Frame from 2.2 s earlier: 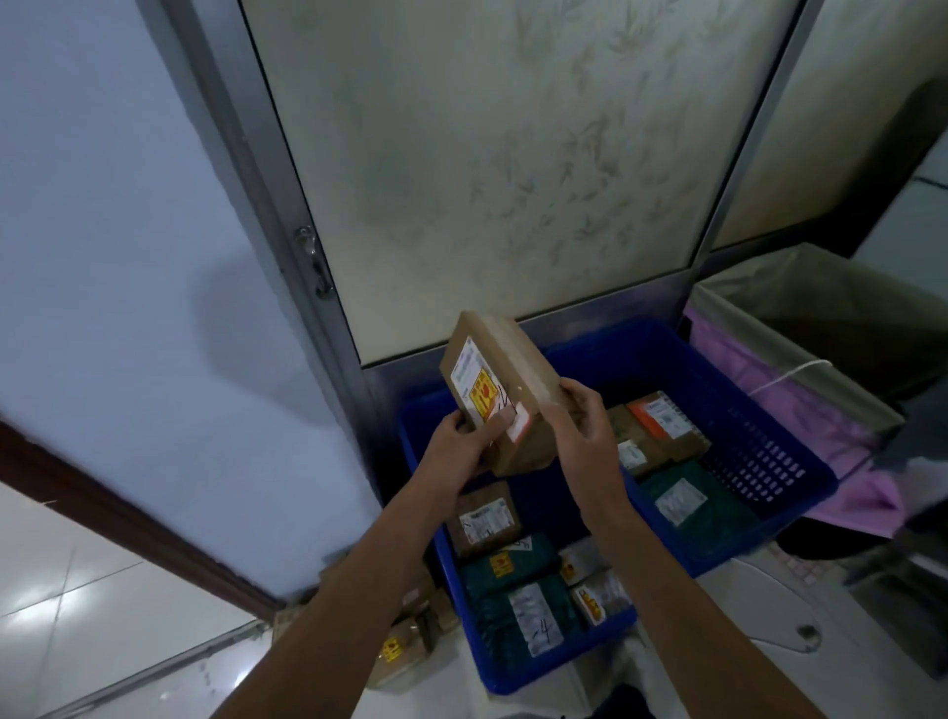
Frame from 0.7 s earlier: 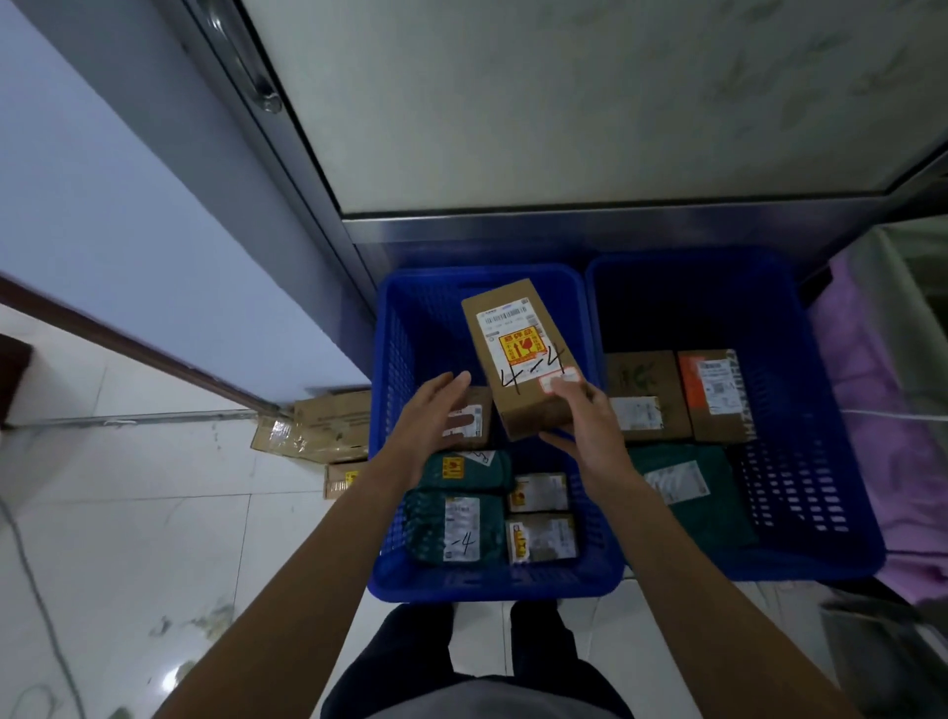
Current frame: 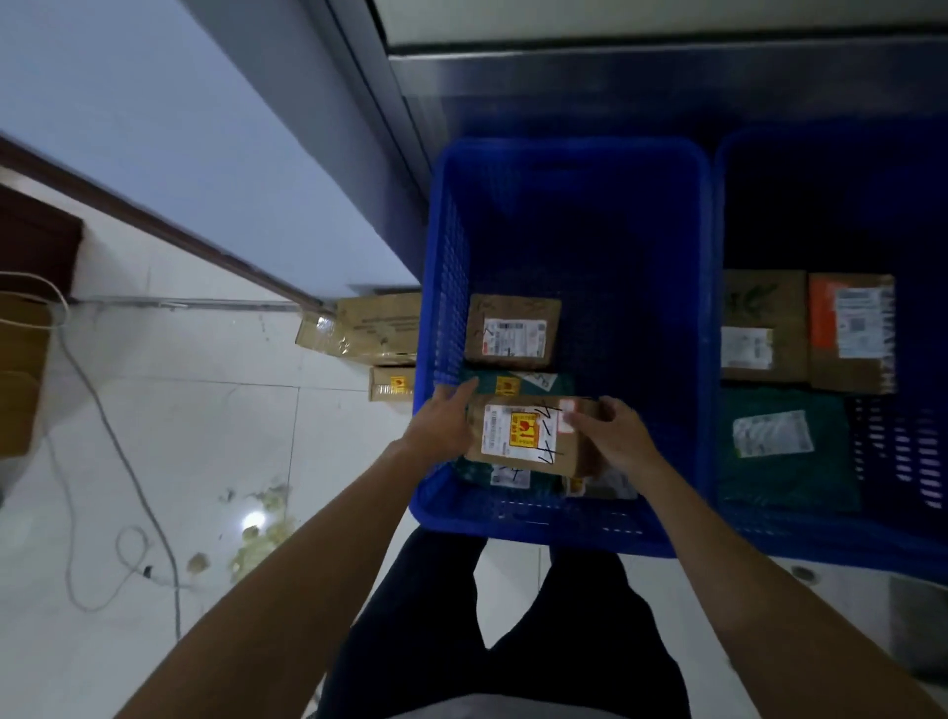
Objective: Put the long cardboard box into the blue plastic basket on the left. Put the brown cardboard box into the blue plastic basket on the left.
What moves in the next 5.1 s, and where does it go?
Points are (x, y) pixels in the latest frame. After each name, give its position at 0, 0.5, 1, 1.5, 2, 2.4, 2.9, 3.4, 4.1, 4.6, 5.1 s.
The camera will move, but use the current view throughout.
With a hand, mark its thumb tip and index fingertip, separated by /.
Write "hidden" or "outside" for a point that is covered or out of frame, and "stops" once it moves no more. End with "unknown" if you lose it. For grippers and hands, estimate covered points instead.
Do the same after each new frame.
long cardboard box with yellow sticker on its white label, marked 4-4: (529, 433) (510, 459) (508, 467) (512, 470) (506, 476) (491, 479) stops
left hand: (470, 430)/(471, 377) (472, 455)/(482, 412) (475, 481)/(482, 429) (472, 478)/(475, 433) (475, 467)/(481, 415) (458, 448)/(455, 406) (391, 438)/(380, 435) (261, 541)/(272, 503) (264, 472)/(259, 430) (340, 427)/(335, 409) (371, 414)/(364, 392)
right hand: (565, 415)/(592, 399) (538, 446)/(547, 441) (532, 469)/(544, 433) (538, 475)/(544, 433) (548, 466)/(570, 442) (520, 477)/(533, 506) (512, 509)/(521, 525) (415, 539)/(433, 539) (324, 461)/(344, 459) (380, 425)/(398, 416) (418, 399)/(431, 388)

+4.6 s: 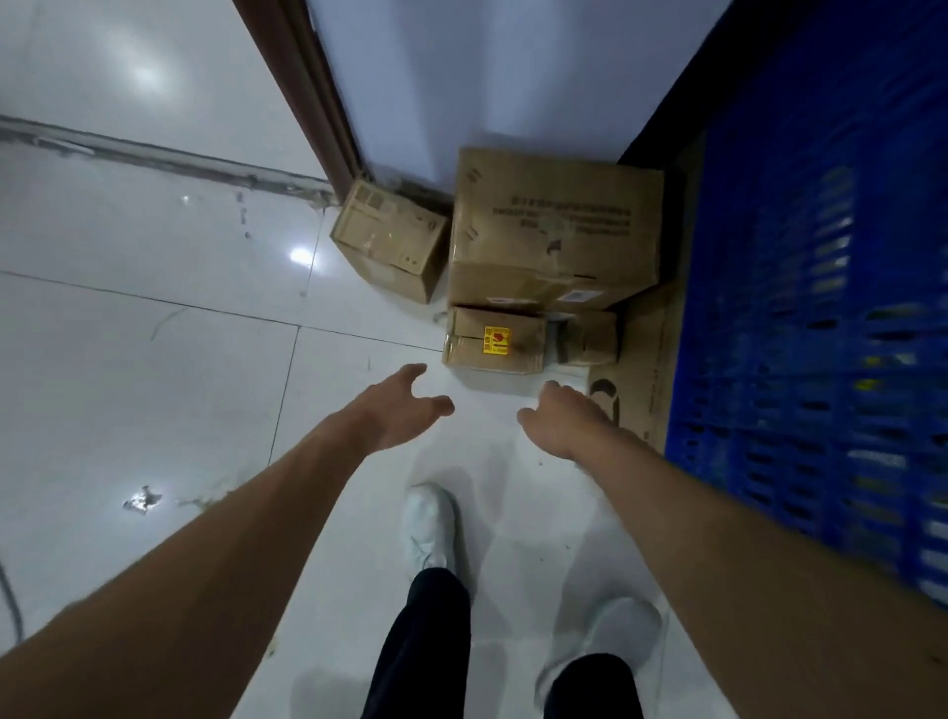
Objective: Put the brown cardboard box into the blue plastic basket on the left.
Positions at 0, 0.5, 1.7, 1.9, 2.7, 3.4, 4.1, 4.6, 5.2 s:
brown cardboard box with white label, marked 4-4: (495, 341) (495, 341) (834, 602) hidden hidden hidden outside (919, 398) (883, 397)
left hand: (451, 403)/(422, 364) (450, 382)/(432, 343) outside/(508, 508) unknown
right hand: (526, 406)/(544, 393) (529, 367)/(543, 352) outside/(909, 657) unknown

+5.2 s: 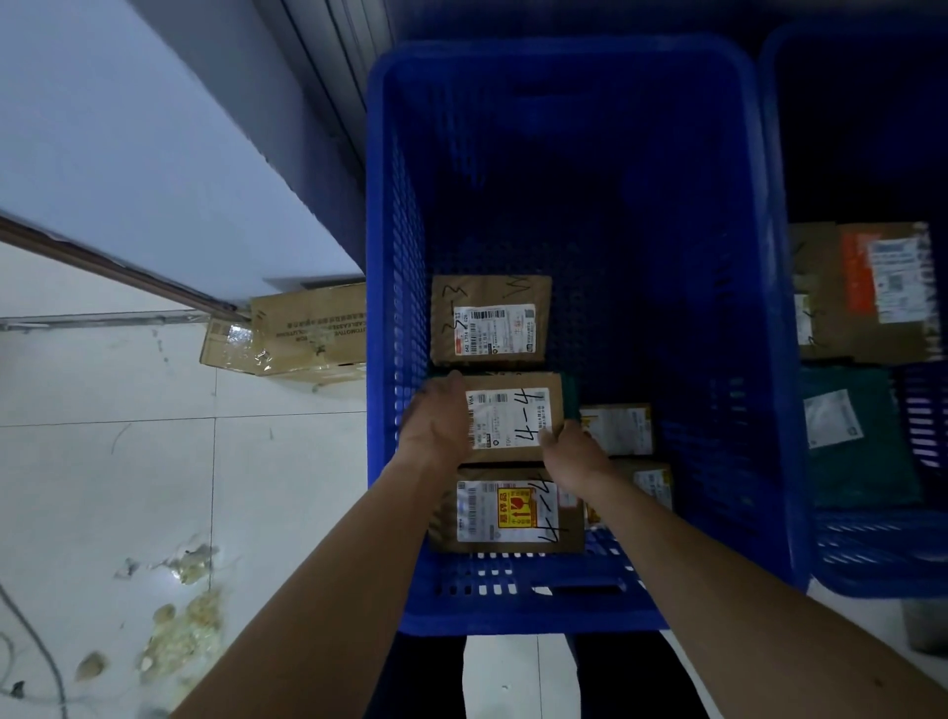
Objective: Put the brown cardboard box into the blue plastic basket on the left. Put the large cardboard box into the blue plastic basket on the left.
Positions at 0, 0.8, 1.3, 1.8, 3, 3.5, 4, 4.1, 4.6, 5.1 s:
large taped cardboard box marked 2-2: (230, 345) (230, 345) (230, 345) (230, 345) (230, 345) (230, 345) (236, 352) (235, 354) (152, 380) outside
left hand: (459, 431)/(454, 395) (493, 461)/(474, 372) (423, 501)/(412, 403) (337, 718)/(322, 581) (86, 457)/(92, 432) (186, 383)/(185, 371) (206, 374)/(211, 364) (202, 373)/(206, 367) (117, 379)/(104, 377) outside
right hand: (544, 427)/(553, 432) (572, 455)/(593, 432) (547, 594)/(568, 590) outside (170, 506)/(200, 502) (232, 409)/(259, 392) (245, 381)/(264, 379) (244, 384)/(263, 380) (158, 401)/(180, 393) outside/(21, 466)

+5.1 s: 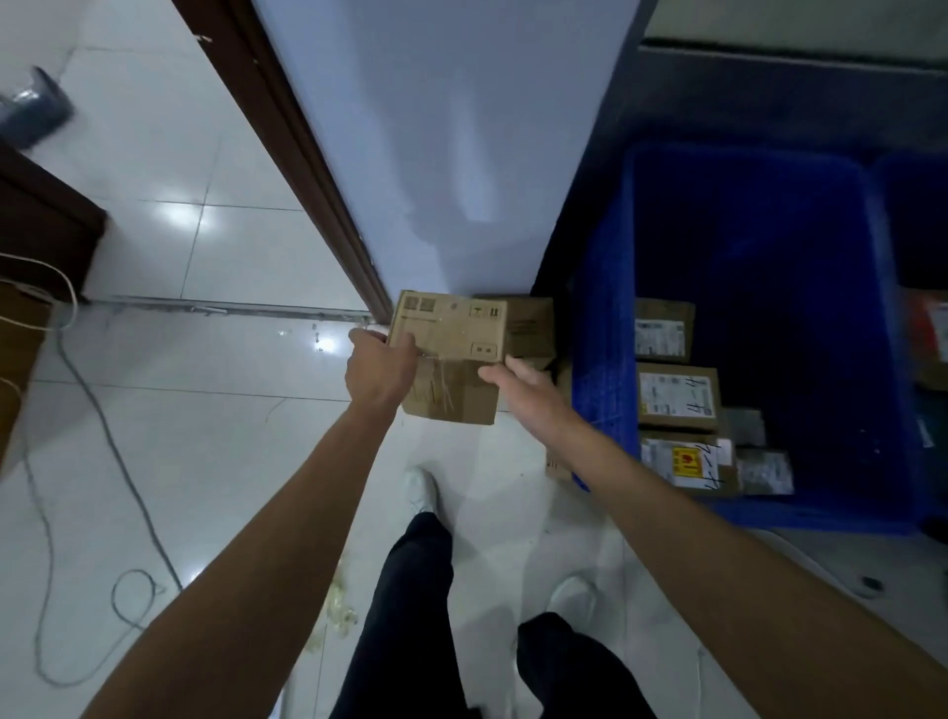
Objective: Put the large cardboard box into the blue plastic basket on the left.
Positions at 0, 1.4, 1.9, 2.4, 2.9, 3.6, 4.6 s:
large taped cardboard box marked 2-2: (449, 353) (922, 526) (934, 398) outside outside outside outside
left hand: (405, 335)/(385, 342) (887, 426)/(793, 469) (852, 347)/(851, 373) (899, 315)/(931, 312) outside outside outside
right hand: (483, 367)/(483, 355) outside outside outside outside outside outside

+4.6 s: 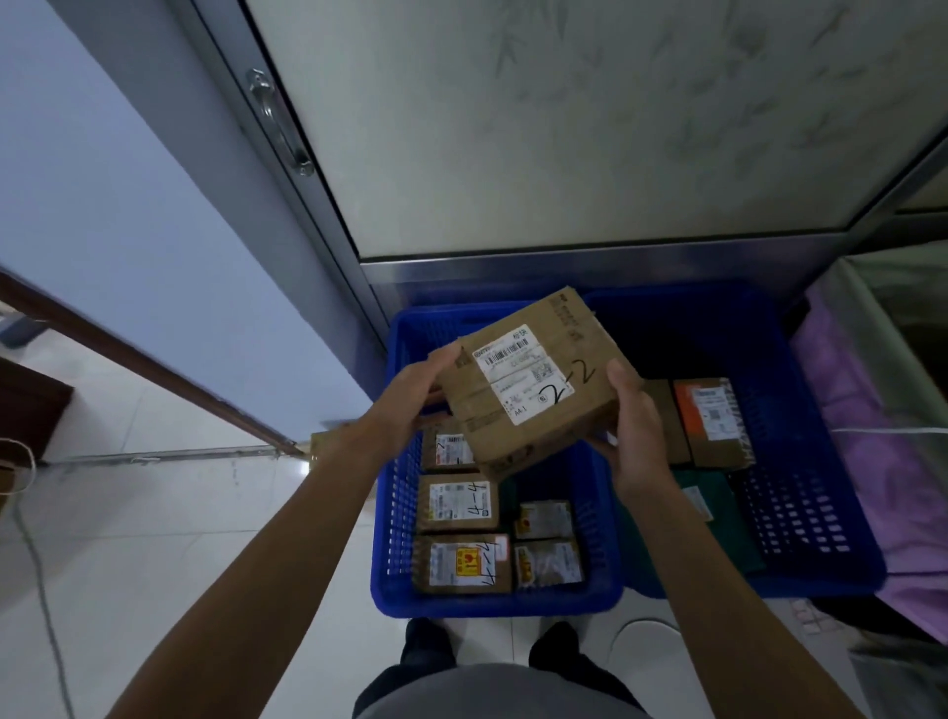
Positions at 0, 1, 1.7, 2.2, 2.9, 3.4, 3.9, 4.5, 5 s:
large taped cardboard box marked 2-2: (533, 381) (470, 387) (524, 390) (518, 410) (539, 426) (537, 434) (536, 445) stops
left hand: (461, 349)/(478, 370) (436, 393)/(423, 374) (490, 406)/(487, 388) (487, 406)/(486, 389) (537, 400)/(542, 382) (524, 454)/(515, 449) (519, 468)/(513, 458) (525, 450)/(518, 447) (531, 412)/(511, 401)
right hand: (611, 365)/(607, 373) (513, 400)/(529, 399) (550, 404)/(579, 397) (524, 445)/(540, 428) (515, 463)/(518, 469) (531, 461)/(529, 462) (532, 466)/(532, 479) (524, 470)/(534, 484) (527, 475)/(543, 486)

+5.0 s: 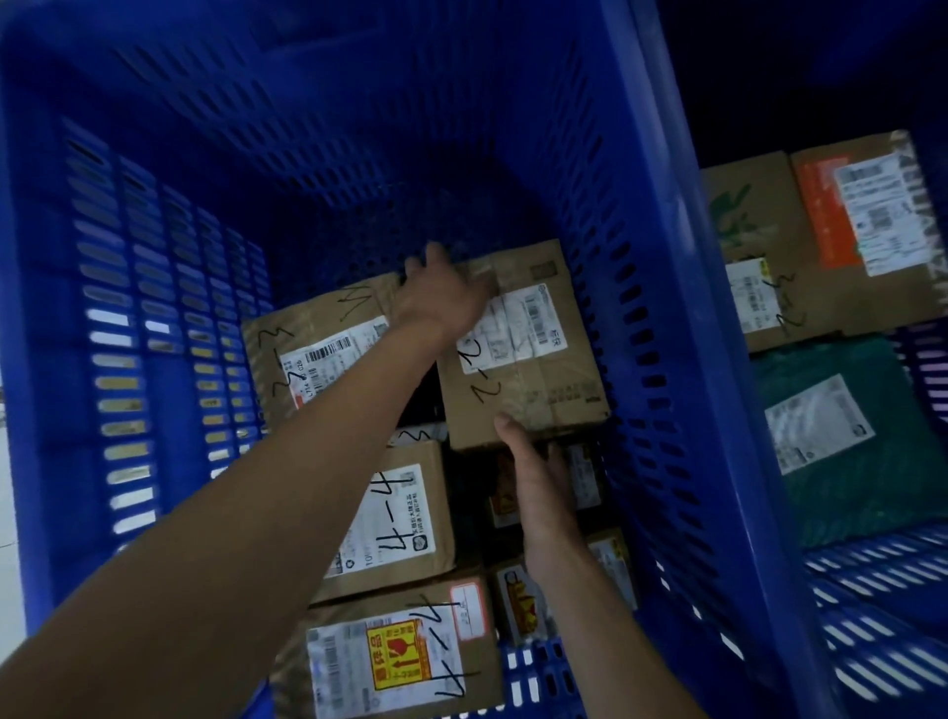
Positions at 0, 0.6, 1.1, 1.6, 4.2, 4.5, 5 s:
large taped cardboard box marked 2-2: (518, 342) (512, 324) (505, 315) (503, 311) (498, 342) (507, 339) (511, 358)
left hand: (490, 275)/(443, 255) (498, 346)/(435, 246) (487, 418)/(477, 405) (443, 412)/(438, 409) (433, 478)/(412, 468) (442, 487)/(447, 450) (451, 377)/(430, 418)
right hand: (501, 424)/(534, 424) (486, 382)/(509, 398) (502, 361)/(496, 386) (518, 351)/(488, 363) (500, 392)/(518, 422) (509, 391)/(511, 407) (527, 405)/(549, 431)

